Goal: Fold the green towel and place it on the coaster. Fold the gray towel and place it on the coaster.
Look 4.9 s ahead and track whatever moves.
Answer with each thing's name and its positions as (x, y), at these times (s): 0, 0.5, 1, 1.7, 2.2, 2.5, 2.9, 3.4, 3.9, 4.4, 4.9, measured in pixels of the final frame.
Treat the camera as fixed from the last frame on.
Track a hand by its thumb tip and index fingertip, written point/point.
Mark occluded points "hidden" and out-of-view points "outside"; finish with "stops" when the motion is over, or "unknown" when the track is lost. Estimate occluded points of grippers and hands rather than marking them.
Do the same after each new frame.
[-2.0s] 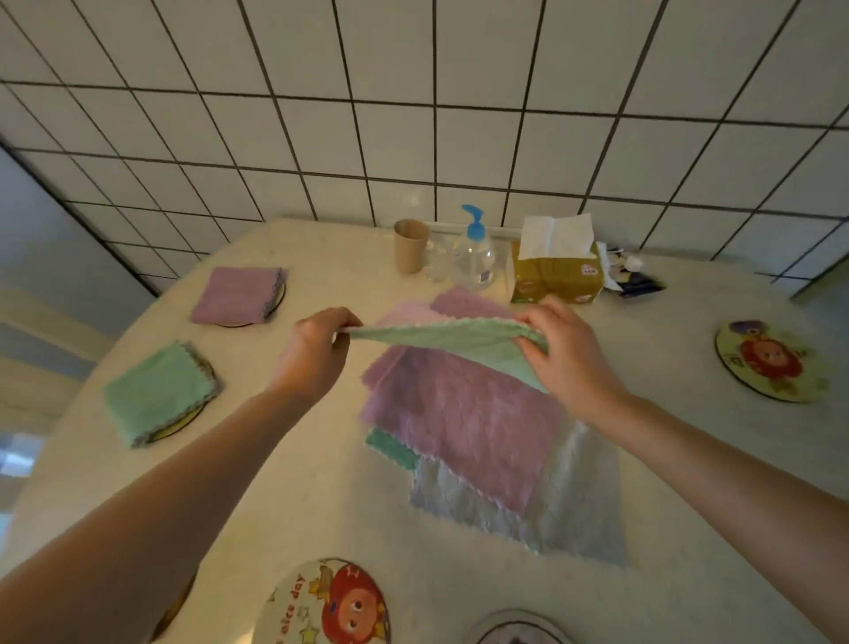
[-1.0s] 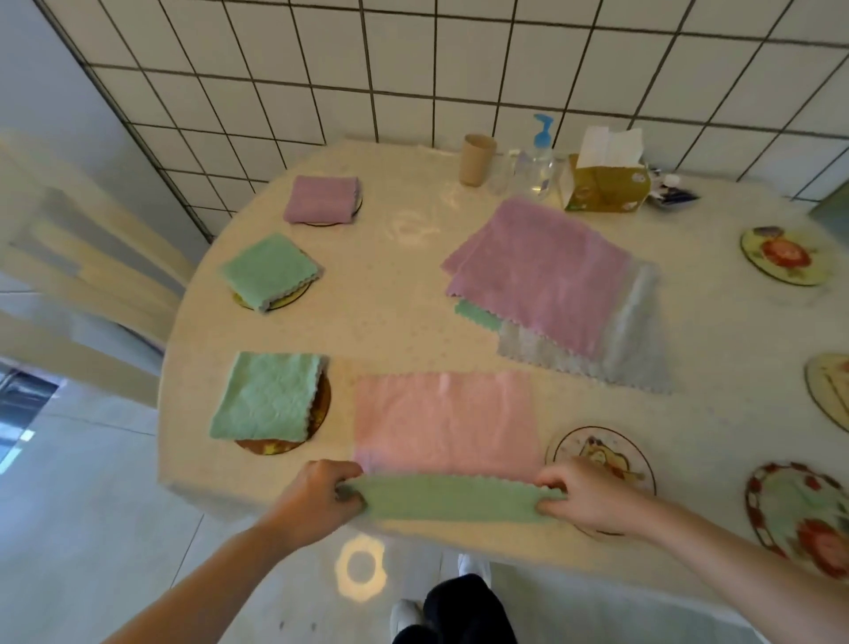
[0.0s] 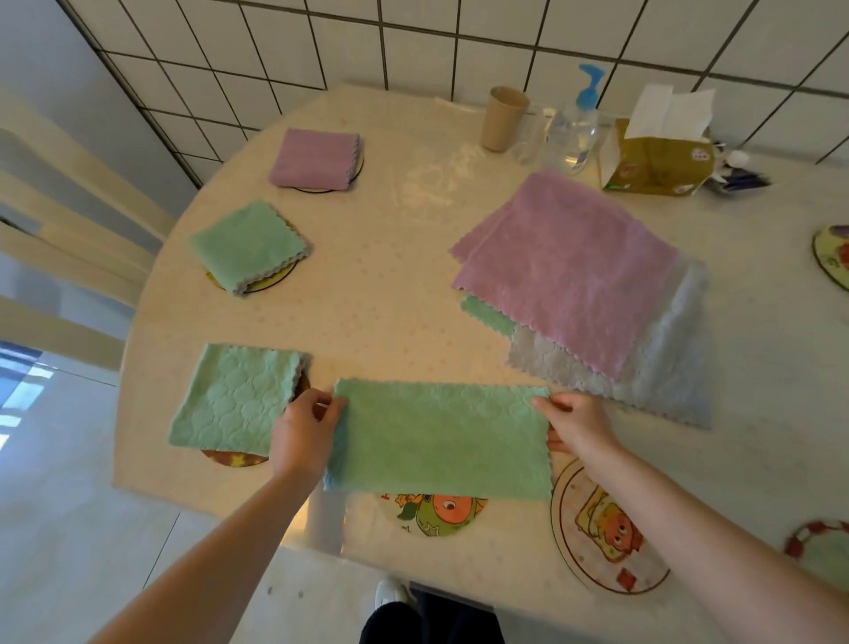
green and light pink towel: (442, 440) (438, 442) (437, 446) (438, 506) (398, 485) (393, 461) (391, 464) (388, 460) (412, 464) (426, 478) (438, 470)
left hand: (337, 394)/(336, 402) (413, 536)/(418, 479) (363, 527)/(355, 490) (434, 585)/(461, 542) (366, 487)/(356, 538) (352, 444)/(354, 466) (355, 456)/(341, 436) (352, 466)/(323, 428) (373, 451)/(364, 443) (383, 461)/(376, 438) (449, 376)/(461, 342)
right hand: (533, 399)/(536, 407) (544, 532)/(464, 476) (548, 533)/(514, 496) (544, 539)/(502, 486) (440, 495)/(427, 486) (431, 425)/(437, 438) (408, 426)/(412, 412) (433, 436)/(445, 395) (457, 443)/(468, 437) (469, 477)/(481, 473) (590, 390)/(585, 380)

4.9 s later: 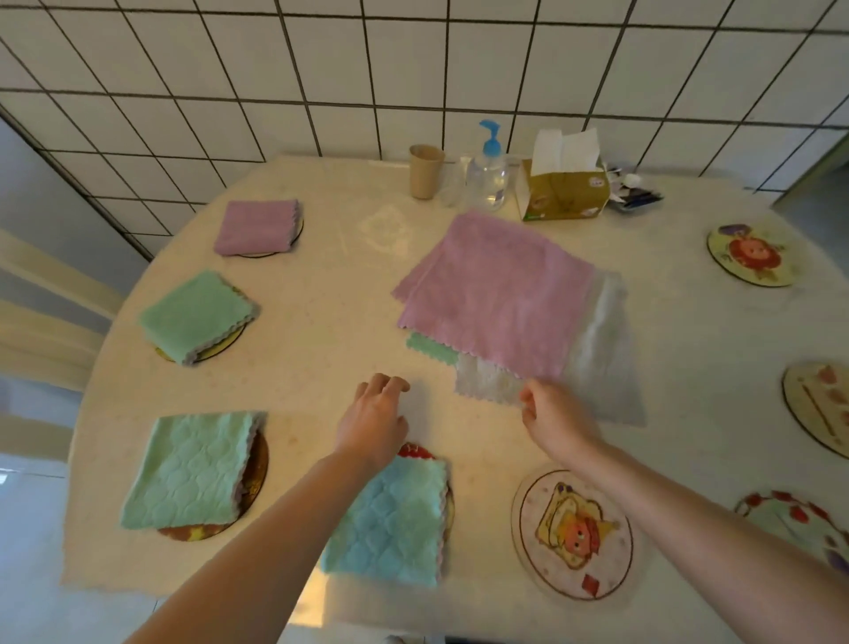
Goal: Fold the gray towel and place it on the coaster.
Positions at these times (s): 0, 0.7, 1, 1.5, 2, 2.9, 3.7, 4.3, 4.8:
mauve and gray towel: (499, 295) (499, 278) (496, 258) (510, 229) (574, 446) (585, 513) (581, 502) (594, 505) (588, 504)
left hand: (395, 414)/(404, 379) (503, 369)/(505, 336) (463, 308)/(471, 301) (413, 244)/(437, 220) (462, 513)/(496, 490) (485, 486)/(487, 511) (481, 464)/(480, 493) (554, 520)/(545, 479) (601, 600)/(589, 531)
right hand: (528, 407)/(523, 398) (532, 346)/(530, 344) (545, 255)/(539, 264) (613, 207)/(609, 201) (704, 532)/(687, 516) (685, 481)/(686, 484) (680, 466)/(685, 487) (703, 490)/(707, 463) (733, 586)/(676, 546)

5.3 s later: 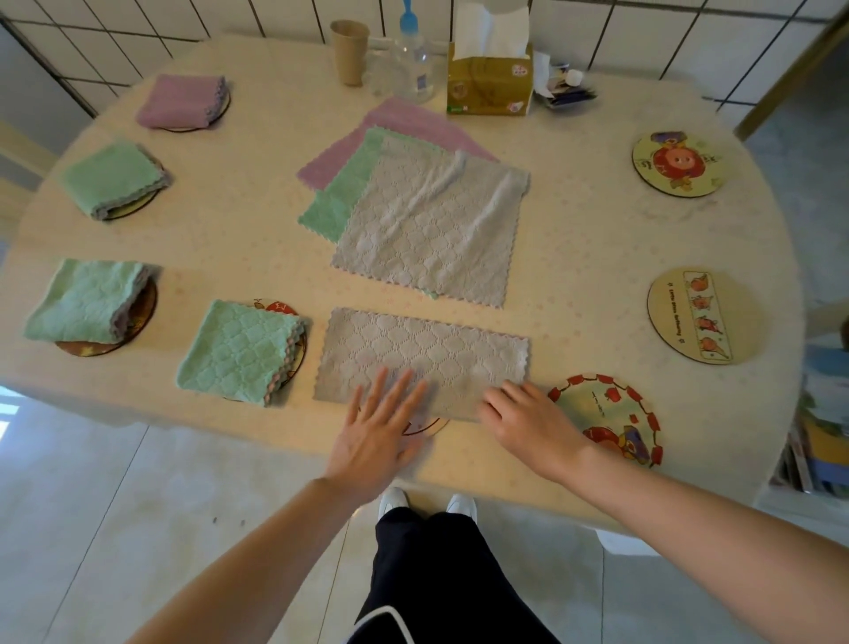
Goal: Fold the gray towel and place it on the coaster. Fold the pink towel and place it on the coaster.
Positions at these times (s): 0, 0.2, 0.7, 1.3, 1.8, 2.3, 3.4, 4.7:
mauve and gray towel: (423, 364) (428, 369) (409, 424) (382, 388) (379, 378) (380, 380) (397, 363) (404, 373)
left hand: (425, 434)/(420, 378) (479, 434)/(475, 386) (415, 488)/(434, 453) (348, 376)/(361, 395) (330, 354)/(328, 354) (382, 431)/(371, 374) (370, 331)/(337, 301) (404, 295)/(421, 268)
right hand: (533, 435)/(498, 417) (492, 442)/(463, 424) (484, 443)/(444, 399) (416, 366)/(414, 370) (407, 335)/(414, 342) (410, 341)/(421, 344) (432, 388)/(433, 365) (496, 298)/(485, 281)

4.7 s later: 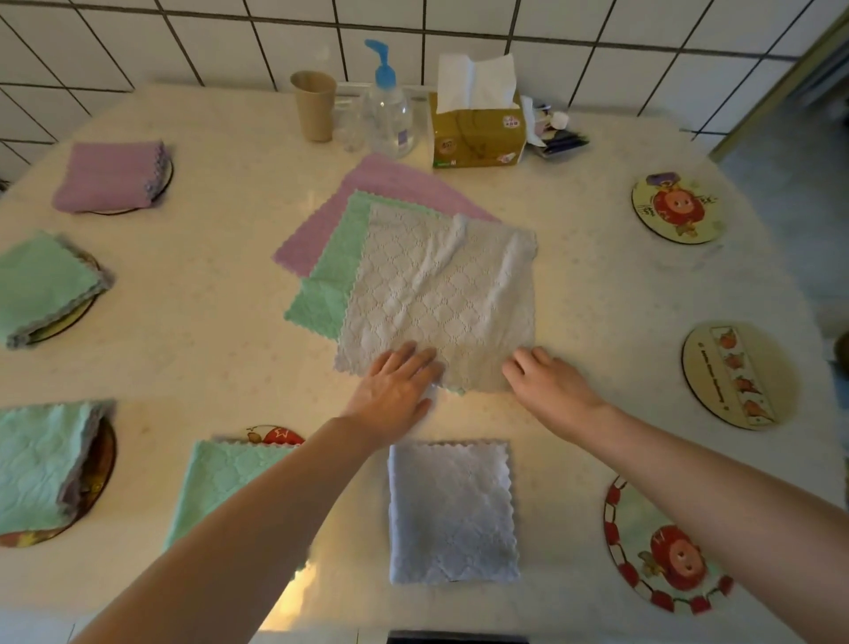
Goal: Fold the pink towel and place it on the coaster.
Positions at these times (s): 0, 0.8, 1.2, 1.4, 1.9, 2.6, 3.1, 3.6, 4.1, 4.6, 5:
gray and mauve-pink towel: (440, 295) (443, 278) (446, 251) (484, 258) (603, 373) (636, 444) (606, 421) (605, 421) (619, 423) (620, 423) (658, 444)
left hand: (428, 398)/(441, 362) (384, 342)/(397, 330) (361, 267)/(359, 256) (396, 279)/(403, 261) (535, 470)/(552, 442) (566, 491)/(567, 497) (525, 414)/(530, 421) (528, 418)/(502, 406) (688, 522)/(667, 460) (654, 521)/(620, 466) (733, 515)/(718, 464)
right hand: (532, 388)/(515, 368) (486, 343)/(498, 322) (558, 270)/(557, 263) (634, 259)/(618, 252) (809, 409)/(762, 397) (768, 428)/(764, 423) (712, 373)/(719, 383) (705, 365)/(706, 366) (737, 471)/(687, 451) (766, 460)/(731, 448) (817, 523)/(792, 529)

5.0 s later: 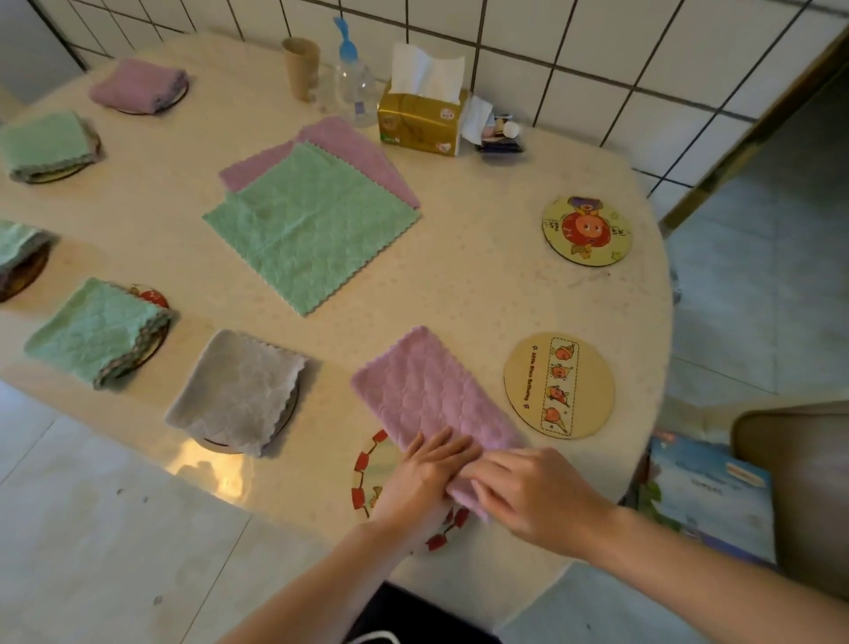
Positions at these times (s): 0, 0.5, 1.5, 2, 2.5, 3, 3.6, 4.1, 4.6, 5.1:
gray and mauve-pink towel: (435, 405) (428, 453) (424, 401) (430, 401) (428, 400) (427, 408) (414, 474) (414, 459) stops
green and light pink towel: (310, 223) (310, 223) (310, 223) (310, 223) (310, 223) (310, 223) (310, 223) (310, 223) (299, 211) (292, 187)
left hand: (465, 483)/(479, 441) (398, 517)/(418, 475) (382, 384)/(378, 395) (386, 396)/(381, 360) (386, 401)/(369, 354) (392, 374)/(378, 381) (370, 431)/(370, 426) (353, 399)/(356, 368) (252, 294)/(276, 259) (276, 267)/(280, 245)
right hand: (474, 477)/(467, 485) (488, 495)/(450, 464) (463, 371)/(468, 383) (450, 348)/(457, 355) (463, 354)/(477, 355) (444, 378)/(464, 374) (453, 451)/(462, 447) (450, 390)/(460, 377) (294, 304)/(306, 295) (284, 221)/(290, 226)

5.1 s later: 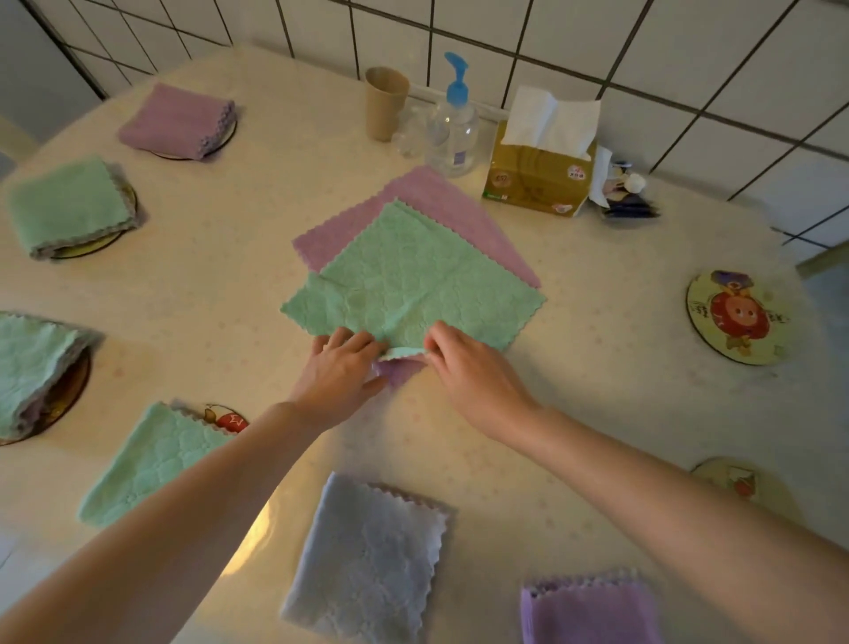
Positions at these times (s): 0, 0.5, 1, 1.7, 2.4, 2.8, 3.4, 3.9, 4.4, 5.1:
green and light pink towel: (414, 285) (449, 255) (586, 292) (647, 489) (601, 440) (599, 437) (616, 443) (614, 443) (651, 497) (632, 559)
left hand: (386, 377)/(385, 344) (321, 238)/(340, 226) (475, 318)/(485, 288) (543, 585)/(559, 566) (508, 408)/(513, 425) (509, 404)/(507, 414) (650, 550)/(631, 481) (581, 529)/(541, 465) (710, 559)/(706, 512) (636, 619)/(644, 581)
right hand: (426, 349)/(433, 354) (560, 234)/(562, 244) (827, 303)/(820, 293) (793, 554)/(792, 548) (712, 397)/(699, 402) (705, 388)/(697, 398) (730, 527)/(670, 490) (755, 522)/(711, 493) (795, 607)/(762, 598) (700, 578)/(667, 572)

